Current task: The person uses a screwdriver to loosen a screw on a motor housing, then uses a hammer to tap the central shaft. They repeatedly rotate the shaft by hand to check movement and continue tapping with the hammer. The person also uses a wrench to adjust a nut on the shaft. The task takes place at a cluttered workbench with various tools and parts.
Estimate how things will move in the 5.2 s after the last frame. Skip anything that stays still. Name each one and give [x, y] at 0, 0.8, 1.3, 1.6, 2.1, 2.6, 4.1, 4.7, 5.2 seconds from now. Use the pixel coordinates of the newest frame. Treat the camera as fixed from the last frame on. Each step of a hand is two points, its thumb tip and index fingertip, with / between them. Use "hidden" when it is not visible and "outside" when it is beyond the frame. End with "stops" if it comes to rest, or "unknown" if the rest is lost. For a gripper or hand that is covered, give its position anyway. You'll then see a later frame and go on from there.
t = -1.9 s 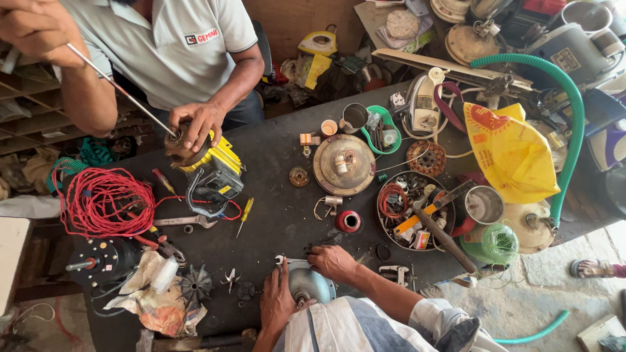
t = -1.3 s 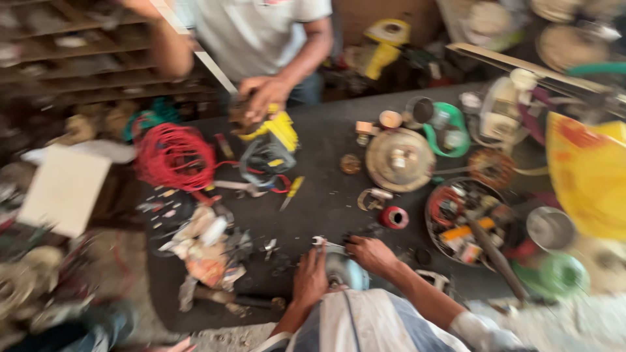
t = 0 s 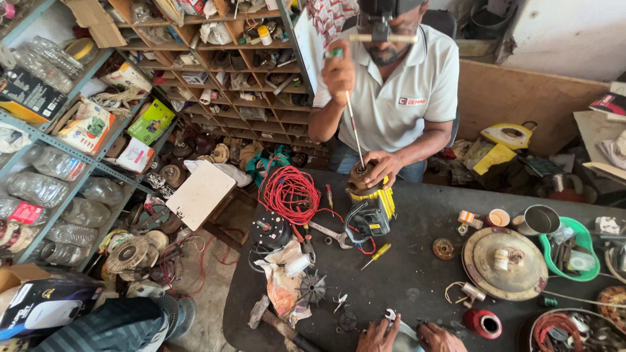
left hand: [391, 335]/[401, 311] [391, 336]/[398, 309] [392, 334]/[399, 305] outside/[395, 300] outside/[402, 308] outside/[398, 308] outside/[399, 313] stops
right hand: [418, 342]/[415, 329] [419, 337]/[413, 331] [420, 336]/[416, 330] [423, 329]/[422, 326] outside outside [429, 328]/[421, 321] stops

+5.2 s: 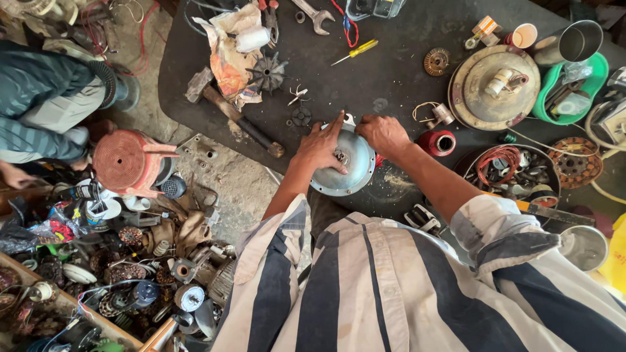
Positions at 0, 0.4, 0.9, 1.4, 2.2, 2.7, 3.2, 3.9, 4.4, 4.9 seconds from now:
small yellow-handled screwdriver: [357, 52] [357, 52] [357, 52] [357, 52] [357, 52] [357, 52] [357, 52] [356, 50] [385, 103] [383, 183]
left hand: [341, 177]/[341, 112] [341, 177]/[341, 111] [342, 177]/[340, 112] [342, 177]/[340, 112] [344, 175]/[342, 111] [356, 175]/[332, 119] [359, 181]/[332, 120] [355, 182]/[329, 122] stops
right hand: [365, 133]/[357, 131] [360, 134]/[360, 129] [363, 131]/[366, 127] [358, 131]/[362, 125] [357, 131]/[369, 132] [521, 172]/[526, 164] [506, 200]/[508, 194] [371, 65]/[357, 40] [393, 106]/[389, 99] [387, 187]/[385, 177]

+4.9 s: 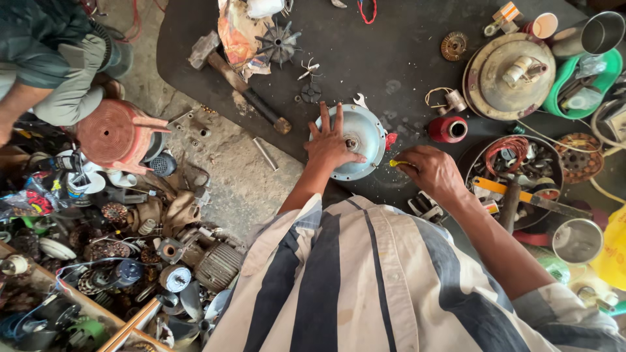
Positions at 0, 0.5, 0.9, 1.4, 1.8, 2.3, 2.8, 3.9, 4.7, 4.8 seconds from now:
small yellow-handled screwdriver: [398, 163] [386, 169] [378, 164] hidden hidden hidden [384, 149] stops
left hand: [364, 164]/[339, 103] [365, 164]/[340, 102] [365, 162]/[339, 99] [366, 162]/[338, 98] [366, 160]/[338, 99] [370, 154]/[338, 98] stops
right hand: [400, 168]/[398, 159] [400, 174]/[390, 167] [387, 171]/[382, 165] [391, 171]/[385, 160] [385, 162]/[391, 160] [401, 155]/[399, 150] [406, 155]/[401, 148] [404, 160]/[402, 156] [387, 149]/[385, 151] [393, 153]/[385, 149]

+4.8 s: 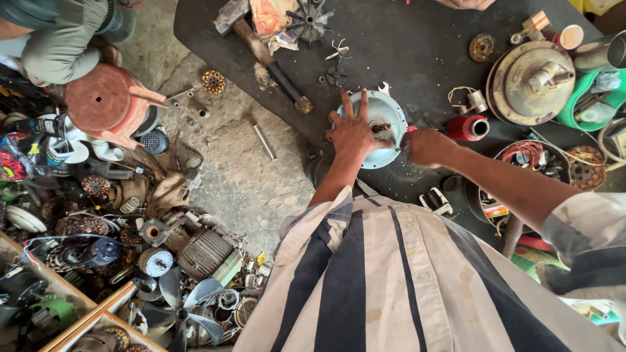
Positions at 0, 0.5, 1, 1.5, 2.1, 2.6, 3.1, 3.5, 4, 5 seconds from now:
small yellow-handled screwdriver: [403, 149] [406, 151] [410, 141] [451, 156] [431, 141] [425, 131] [421, 133] [418, 134] [415, 135] hidden
left hand: [393, 149]/[365, 87] [393, 151]/[366, 89] [379, 154]/[391, 86] [388, 144]/[369, 86] [385, 143]/[370, 79] [386, 144]/[373, 80] [386, 144]/[372, 79] stops
right hand: [411, 153]/[402, 149] [405, 148]/[402, 152] [412, 143]/[421, 136] [448, 160]/[447, 149] [428, 146]/[428, 138] [429, 143]/[425, 142] [415, 140]/[415, 136] [418, 135]/[416, 128] [413, 131]/[411, 133] [408, 140]/[407, 137]

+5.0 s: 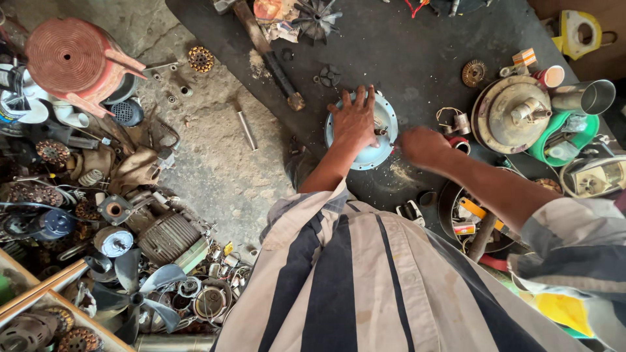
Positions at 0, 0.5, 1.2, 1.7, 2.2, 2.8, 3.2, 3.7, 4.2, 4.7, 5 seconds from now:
small yellow-handled screwdriver: hidden hidden [428, 182] [433, 190] [407, 169] [397, 160] [396, 157] stops
right hand: [398, 152]/[397, 149] [406, 155]/[406, 150] [422, 185]/[423, 171] [434, 194]/[430, 180] [409, 172]/[405, 163] [409, 168]/[403, 161] [402, 166]/[395, 156] [402, 158]/[392, 151] [397, 153]/[397, 156] [399, 166]/[402, 160] [396, 160]/[391, 156]

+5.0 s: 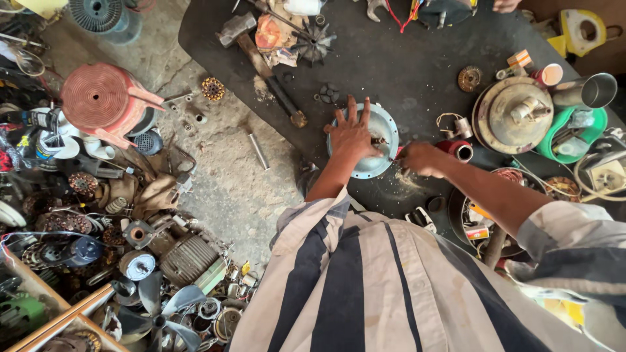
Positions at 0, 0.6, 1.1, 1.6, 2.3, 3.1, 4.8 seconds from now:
small yellow-handled screwdriver: [399, 158] [396, 158] [421, 161] [451, 164] stops
round light-blue motor housing with shaft: [365, 141] [363, 140] [368, 142] [369, 142] [367, 140] [375, 139] [377, 130]
left hand: [382, 161]/[366, 98] [380, 160]/[366, 98] [383, 157]/[361, 98] [379, 151]/[357, 99] [369, 164]/[353, 103] [386, 142]/[354, 105] [520, 211]/[609, 167]
right hand: [401, 166]/[396, 162] [404, 163]/[394, 160] [391, 155]/[390, 131] [368, 142]/[376, 138] [379, 151]/[377, 142] [440, 205]/[439, 204] [491, 125]/[493, 115]

